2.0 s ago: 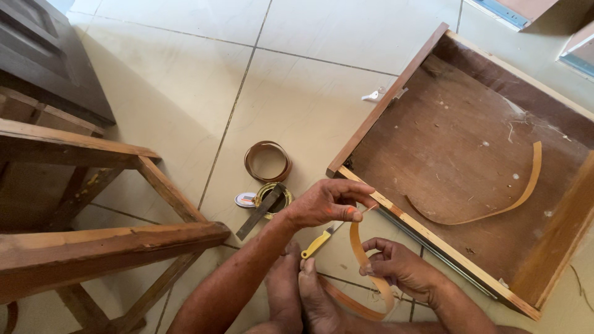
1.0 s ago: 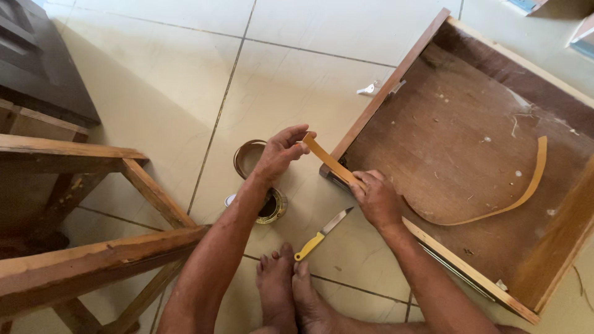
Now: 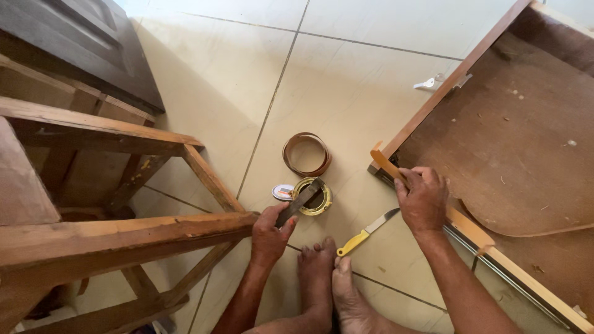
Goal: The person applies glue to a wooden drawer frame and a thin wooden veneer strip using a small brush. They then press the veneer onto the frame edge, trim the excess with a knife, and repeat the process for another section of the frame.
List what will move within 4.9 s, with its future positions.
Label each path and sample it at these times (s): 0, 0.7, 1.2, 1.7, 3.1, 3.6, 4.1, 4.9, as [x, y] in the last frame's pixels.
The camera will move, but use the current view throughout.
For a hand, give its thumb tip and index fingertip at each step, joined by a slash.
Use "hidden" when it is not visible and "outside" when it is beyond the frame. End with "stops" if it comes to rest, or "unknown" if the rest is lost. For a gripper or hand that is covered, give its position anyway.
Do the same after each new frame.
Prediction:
short flat glue applicator stick: [297, 204] [293, 200] [292, 209] [287, 207] [391, 190] [386, 186] [390, 186] [388, 176]
left hand: [294, 217]/[285, 203] [294, 206]/[287, 195] [278, 215]/[274, 210] [268, 220]/[275, 223] [361, 203]/[355, 190] [359, 200]/[353, 189] [362, 197]/[356, 186] [358, 192]/[356, 174]
right hand: [398, 181]/[403, 171] [401, 184]/[402, 171] [400, 185]/[406, 174] [400, 184]/[407, 175] [400, 191]/[406, 182] [417, 208]/[426, 197] stops

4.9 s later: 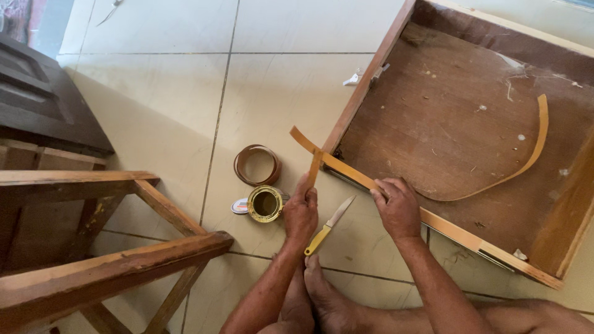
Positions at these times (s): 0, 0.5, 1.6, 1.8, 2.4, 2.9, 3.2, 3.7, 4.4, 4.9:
long orange-brown veneer strip: [371, 185] [372, 185] [398, 196] [397, 194] [379, 186] [368, 177] [368, 177] [369, 180] [367, 179] [362, 174]
short flat glue applicator stick: [314, 171] [332, 187] [361, 201] [350, 186] [366, 200] [357, 197] [359, 196] [340, 183] [365, 197] [361, 195]
left hand: [313, 190]/[308, 173] [333, 203]/[330, 187] [354, 214]/[354, 197] [347, 206]/[345, 191] [356, 215]/[356, 197] [348, 214]/[345, 197] [353, 212]/[351, 194] [337, 201]/[333, 185] [357, 215]/[357, 198] [358, 213]/[356, 196]
right hand: [373, 191]/[379, 181] [373, 191]/[378, 180] [408, 209]/[417, 197] [409, 208]/[418, 197] [396, 202]/[404, 192] [387, 196]/[395, 186] [385, 196]/[394, 186] [405, 208]/[415, 195] stops

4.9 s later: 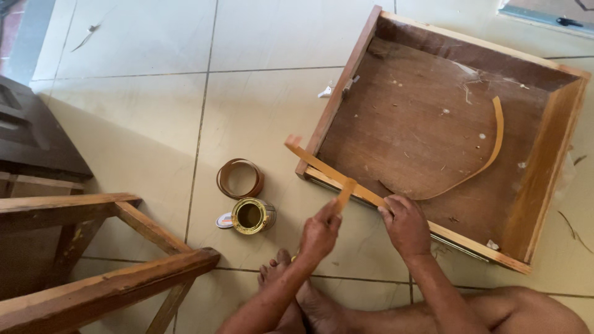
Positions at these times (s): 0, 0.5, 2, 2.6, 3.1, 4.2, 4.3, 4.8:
long orange-brown veneer strip: [342, 179] [344, 179] [339, 175] [336, 170] [333, 167] [327, 168] [326, 169] [330, 173]
short flat glue applicator stick: [342, 199] [359, 209] [348, 198] [356, 200] [372, 209] [361, 204] [349, 200] [315, 181]
left hand: [340, 216]/[337, 200] [350, 224]/[348, 208] [340, 219]/[345, 204] [346, 220]/[352, 204] [356, 228]/[364, 212] [348, 223]/[354, 210] [340, 216]/[345, 205] [313, 197]/[314, 190]
right hand: [381, 208]/[388, 199] [381, 208]/[389, 198] [385, 212]/[395, 198] [392, 213]/[400, 202] stops

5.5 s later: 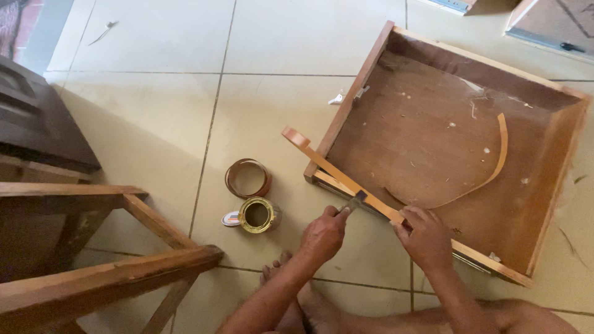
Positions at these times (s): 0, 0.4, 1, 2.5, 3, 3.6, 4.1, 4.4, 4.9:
long orange-brown veneer strip: [332, 170] [325, 164] [319, 163] [309, 167] [317, 144] [355, 107] [358, 108] stops
short flat glue applicator stick: [351, 206] [349, 206] [346, 208] [343, 203] [341, 203] [253, 217] [247, 220] [240, 224] [236, 230]
left hand: [342, 221]/[346, 211] [343, 220]/[348, 210] [341, 219]/[347, 208] [337, 216]/[339, 207] [332, 217]/[336, 207] [249, 233]/[248, 221] [239, 228]/[241, 228] [234, 235]/[234, 227] [229, 241]/[230, 230]
right hand: [394, 223]/[403, 210] [364, 192]/[374, 182] [342, 190]/[345, 171] [307, 162]/[307, 160] [315, 136]/[311, 143] [366, 98]/[353, 107] [369, 102]/[356, 110] stops

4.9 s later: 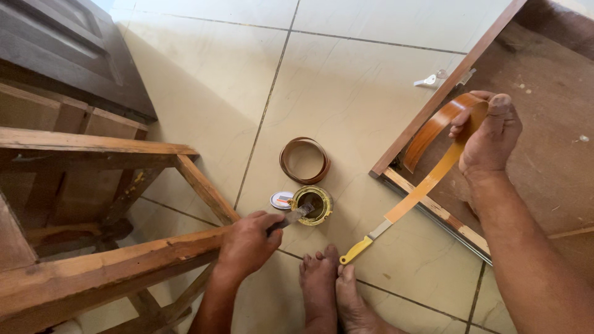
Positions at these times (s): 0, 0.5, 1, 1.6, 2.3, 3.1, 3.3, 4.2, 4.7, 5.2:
long orange-brown veneer strip: [478, 105] [476, 106] [479, 103] [481, 108] [488, 116] [505, 134] [506, 135] [520, 136] [515, 139] [523, 139]
short flat glue applicator stick: [289, 218] [296, 206] [288, 217] [294, 226] [367, 212] [405, 204] [407, 205] [384, 215] [406, 208] [365, 231]
left hand: [280, 229]/[282, 216] [289, 214]/[295, 208] [273, 228]/[283, 224] [279, 235]/[288, 236] [350, 225]/[354, 214] [392, 217]/[394, 204] [394, 218]/[396, 206] [367, 230]/[371, 216] [393, 218]/[396, 210] [354, 246]/[357, 233]
right hand: [502, 97]/[471, 103] [499, 96]/[469, 102] [502, 97]/[474, 101] [502, 99]/[474, 106] [508, 106]/[481, 105] [525, 126]/[492, 123] [527, 126]/[495, 127] [540, 127]/[505, 121] [534, 132]/[501, 126] [543, 130]/[512, 123]

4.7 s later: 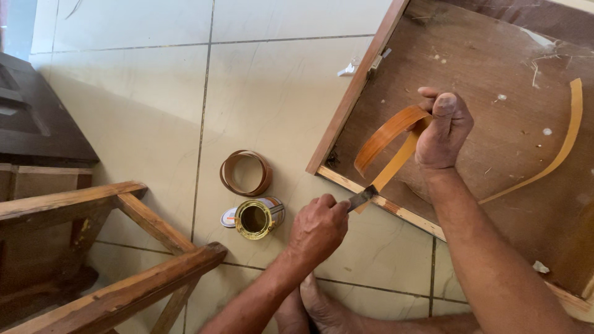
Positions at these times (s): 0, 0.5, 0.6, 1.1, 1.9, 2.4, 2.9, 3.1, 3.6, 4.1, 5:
long orange-brown veneer strip: [423, 116] [430, 115] [431, 114] [430, 113] [428, 107] [416, 111] [445, 132] [443, 135] [442, 127] stops
short flat glue applicator stick: [355, 200] [323, 232] [325, 228] [336, 223] [314, 242] [314, 241] [312, 245] [311, 245] [307, 246] [235, 237] [244, 230]
left hand: [345, 213]/[346, 204] [316, 249]/[315, 235] [315, 247]/[315, 232] [325, 240]/[325, 227] [306, 258]/[305, 243] [306, 257]/[304, 242] [305, 261]/[304, 244] [304, 264]/[302, 247] [299, 266]/[297, 249] [230, 252]/[225, 239] [234, 247]/[233, 238]
right hand: [446, 103]/[422, 101] [453, 100]/[430, 96] [454, 98]/[430, 96] [456, 97]/[432, 94] [443, 100]/[428, 110] [423, 112]/[427, 110] [449, 128]/[449, 121] [445, 129]/[448, 122] [459, 125]/[466, 115] [460, 240]/[453, 239] [407, 283]/[409, 268]

